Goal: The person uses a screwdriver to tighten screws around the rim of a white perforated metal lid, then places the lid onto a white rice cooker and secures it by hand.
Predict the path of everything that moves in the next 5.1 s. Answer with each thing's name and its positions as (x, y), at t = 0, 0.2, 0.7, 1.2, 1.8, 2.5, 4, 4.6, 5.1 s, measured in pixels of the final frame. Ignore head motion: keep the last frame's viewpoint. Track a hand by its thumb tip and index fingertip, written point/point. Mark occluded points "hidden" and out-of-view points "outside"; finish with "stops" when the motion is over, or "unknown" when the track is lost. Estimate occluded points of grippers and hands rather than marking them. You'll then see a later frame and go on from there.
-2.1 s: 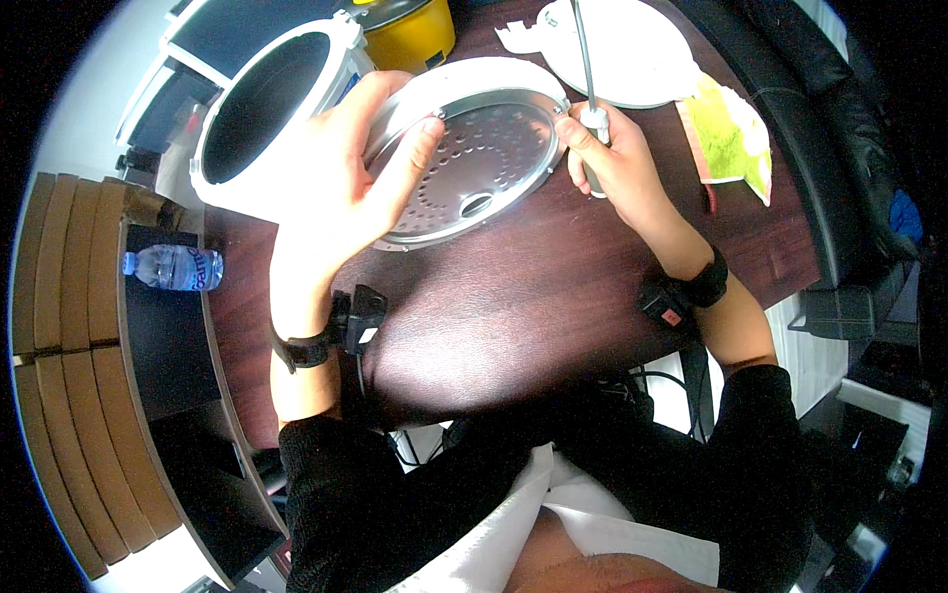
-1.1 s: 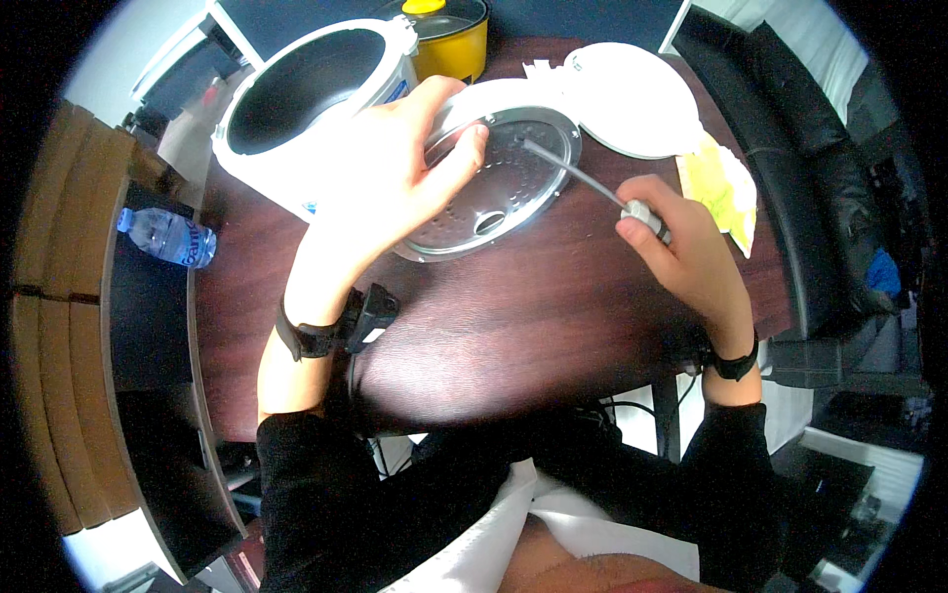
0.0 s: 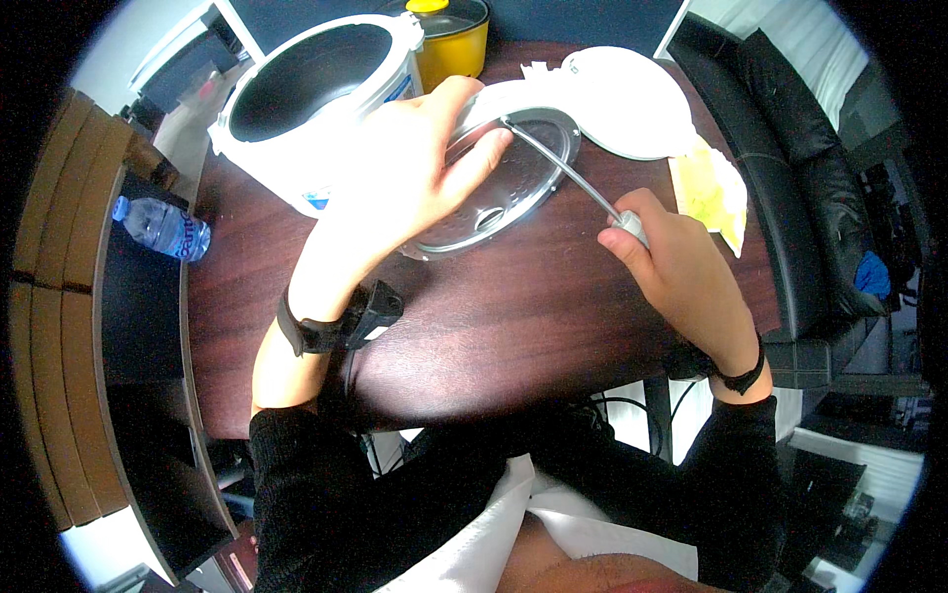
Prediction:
white-rimmed perforated metal lid: (486, 169) (488, 171) (483, 165) (502, 152) (525, 168) (481, 155) (491, 154) stops
screwdriver with gray and white handle: (616, 213) (612, 220) (593, 214) (615, 154) (641, 150) (621, 150) (576, 194) (607, 200) (572, 252)
left hand: (505, 136)/(477, 96) (514, 142)/(482, 97) (502, 129)/(467, 91) (496, 117)/(465, 97) (517, 160)/(494, 108) (457, 113)/(424, 113) (490, 115)/(458, 82) (495, 119)/(465, 87) (500, 119)/(469, 97)
right hand: (604, 231)/(625, 217) (598, 237)/(616, 231) (598, 206)/(579, 236) (595, 146)/(588, 143) (595, 159)/(612, 143) (602, 158)/(596, 141) (570, 222)/(571, 190) (597, 227)/(614, 211) (587, 245)/(541, 278)

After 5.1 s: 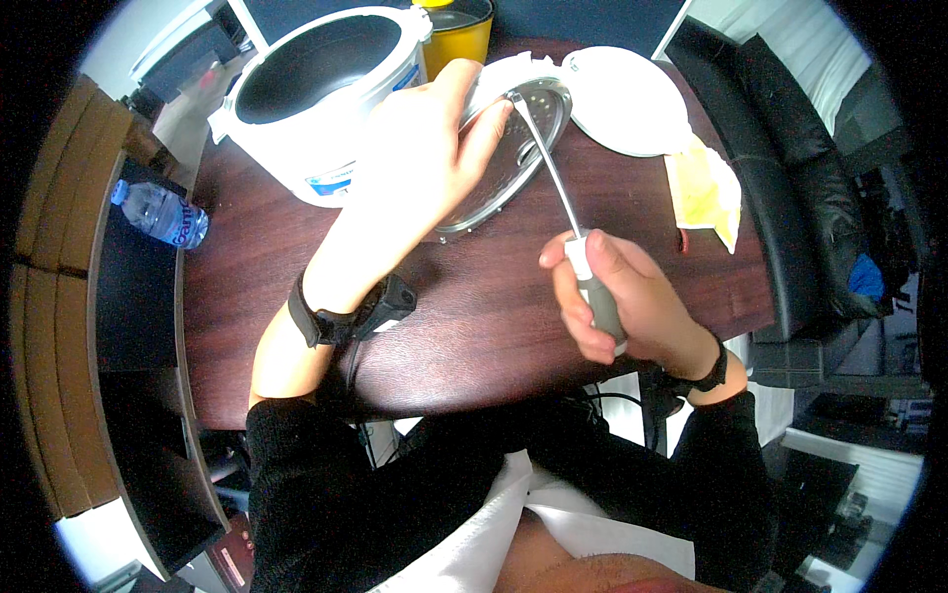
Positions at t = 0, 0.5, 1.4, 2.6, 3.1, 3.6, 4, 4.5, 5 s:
screwdriver with gray and white handle: (576, 237) (627, 190) (629, 194) (579, 236) (615, 193) (589, 223) (623, 187) (595, 224) (627, 175)
left hand: (509, 108)/(479, 87) (510, 108)/(480, 83) (516, 109)/(486, 90) (513, 110)/(473, 102) (511, 106)/(473, 99) (508, 106)/(467, 103) (512, 107)/(472, 99) (511, 108)/(471, 101) (511, 108)/(477, 80)
right hand: (591, 231)/(545, 263) (618, 216)/(630, 196) (622, 217)/(641, 194) (593, 223)/(550, 260) (602, 214)/(619, 194) (613, 204)/(560, 255) (607, 209)/(620, 192) (615, 204)/(570, 254) (612, 198)/(634, 180)

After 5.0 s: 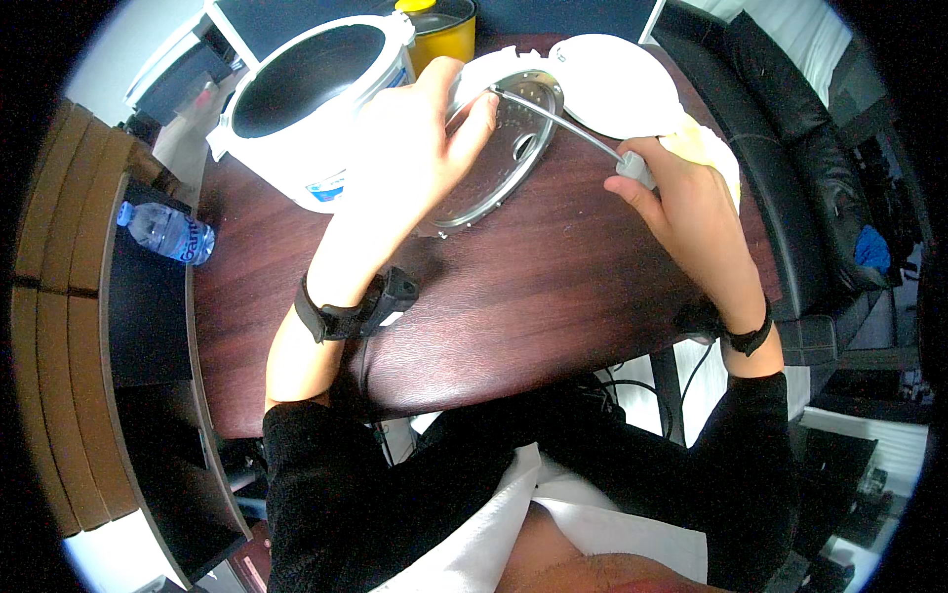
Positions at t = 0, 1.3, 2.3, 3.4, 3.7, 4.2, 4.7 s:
screwdriver with gray and white handle: (619, 157) (586, 214) (589, 191) (628, 125) (627, 127) (588, 158) (571, 189)
left hand: (497, 101)/(462, 77) (492, 105)/(460, 88) (490, 102)/(454, 79) (494, 100)/(453, 104) (488, 106)/(453, 95) (491, 99)/(474, 58) (485, 96)/(465, 54)
right hand: (606, 182)/(627, 163) (605, 183)/(559, 250) (591, 187)/(585, 234) (637, 120)/(604, 143) (635, 123)/(602, 146) (591, 184)/(579, 153) (585, 201)/(551, 190)

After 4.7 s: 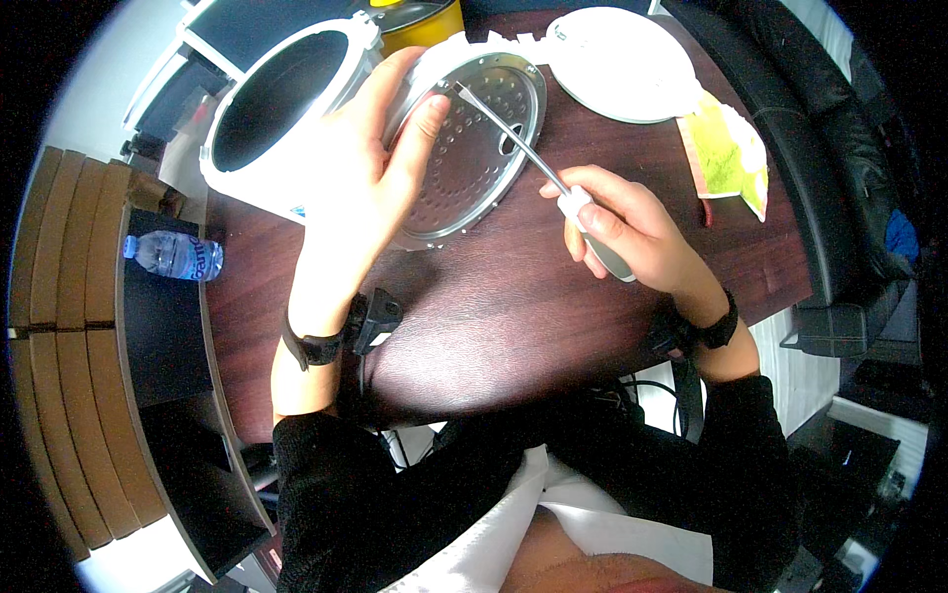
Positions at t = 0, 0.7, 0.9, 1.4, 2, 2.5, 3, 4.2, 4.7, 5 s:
white-rimmed perforated metal lid: (461, 142) (463, 143) (464, 143) (453, 157) (454, 156) (451, 156) (463, 154) (499, 149) (509, 145) (509, 144)
screwdriver with gray and white handle: (564, 191) (567, 196) (567, 199) (592, 210) (586, 228) (601, 183) (613, 160) (635, 102) (642, 104) (643, 106)
left hand: (447, 99)/(421, 53) (450, 101)/(417, 56) (453, 108)/(415, 70) (453, 141)/(424, 97) (457, 141)/(434, 63) (459, 122)/(436, 65) (455, 139)/(444, 68) (459, 112)/(448, 68) (444, 116)/(433, 100) (436, 117)/(423, 98)
right hand: (579, 206)/(543, 192) (585, 206)/(543, 200) (584, 206)/(542, 203) (601, 227)/(578, 230) (604, 218)/(555, 256) (598, 214)/(615, 199) (606, 192)/(641, 175) (619, 100)/(598, 110) (616, 110)/(602, 116) (614, 113)/(600, 117)

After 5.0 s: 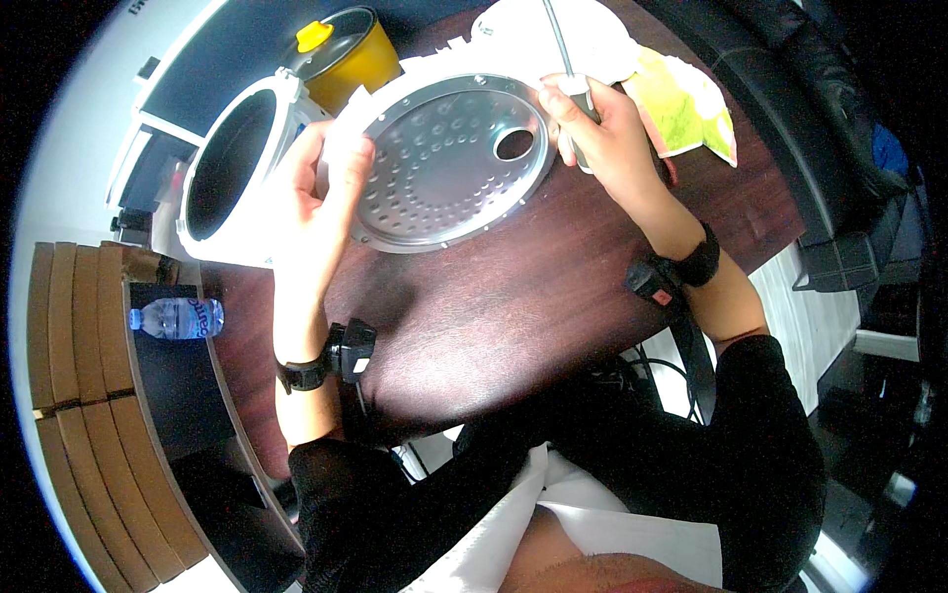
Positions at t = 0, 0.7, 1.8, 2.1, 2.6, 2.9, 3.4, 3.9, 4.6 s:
white-rimmed perforated metal lid: (444, 153) (430, 182) (381, 186) (378, 189) (379, 191) (384, 189) (379, 183) (370, 194) (358, 179)
screwdriver with gray and white handle: (570, 77) (550, 114) (551, 164) (540, 163) (543, 155) (537, 197) (510, 229) (535, 156) (496, 205)
left hand: (366, 147)/(355, 130) (403, 169)/(349, 169) (373, 149)/(340, 133) (374, 153)/(341, 131) (375, 151)/(342, 131) (381, 151)/(347, 136) (379, 145)/(341, 131) (362, 155)/(330, 132) (339, 153)/(308, 133)
right hand: (541, 93)/(533, 100) (514, 149)/(526, 114) (548, 198)/(555, 158) (538, 197)/(546, 158) (542, 190)/(547, 147) (529, 232)/(543, 213) (513, 221)/(506, 276) (532, 193)/(548, 149) (494, 241)/(488, 242)

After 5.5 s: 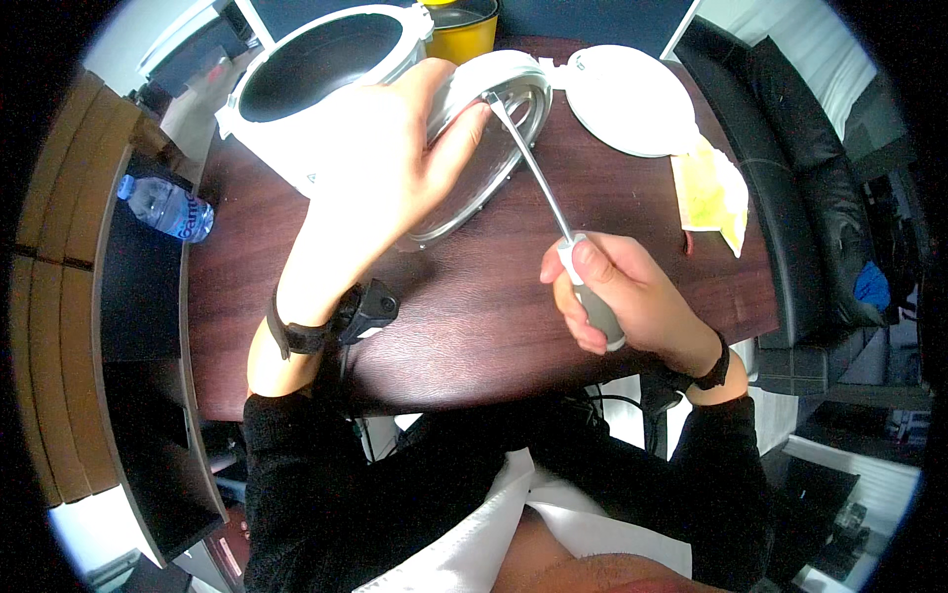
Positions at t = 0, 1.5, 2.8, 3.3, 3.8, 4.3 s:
white-rimmed perforated metal lid: (474, 147) (457, 155) (464, 157) (472, 163) (461, 170) (470, 172)
screwdriver with gray and white handle: (567, 237) (576, 222) (566, 226) (577, 213) (615, 199) (598, 220)
left hand: (484, 111)/(451, 84) (475, 116)/(443, 85) (471, 119)/(439, 83) (468, 119)/(449, 86) (468, 127)/(445, 88) (483, 133)/(457, 91)
right hand: (570, 242)/(547, 286) (569, 240)/(587, 265) (561, 238)/(554, 272) (558, 249)/(577, 247) (599, 226)/(638, 220) (582, 244)/(616, 252)

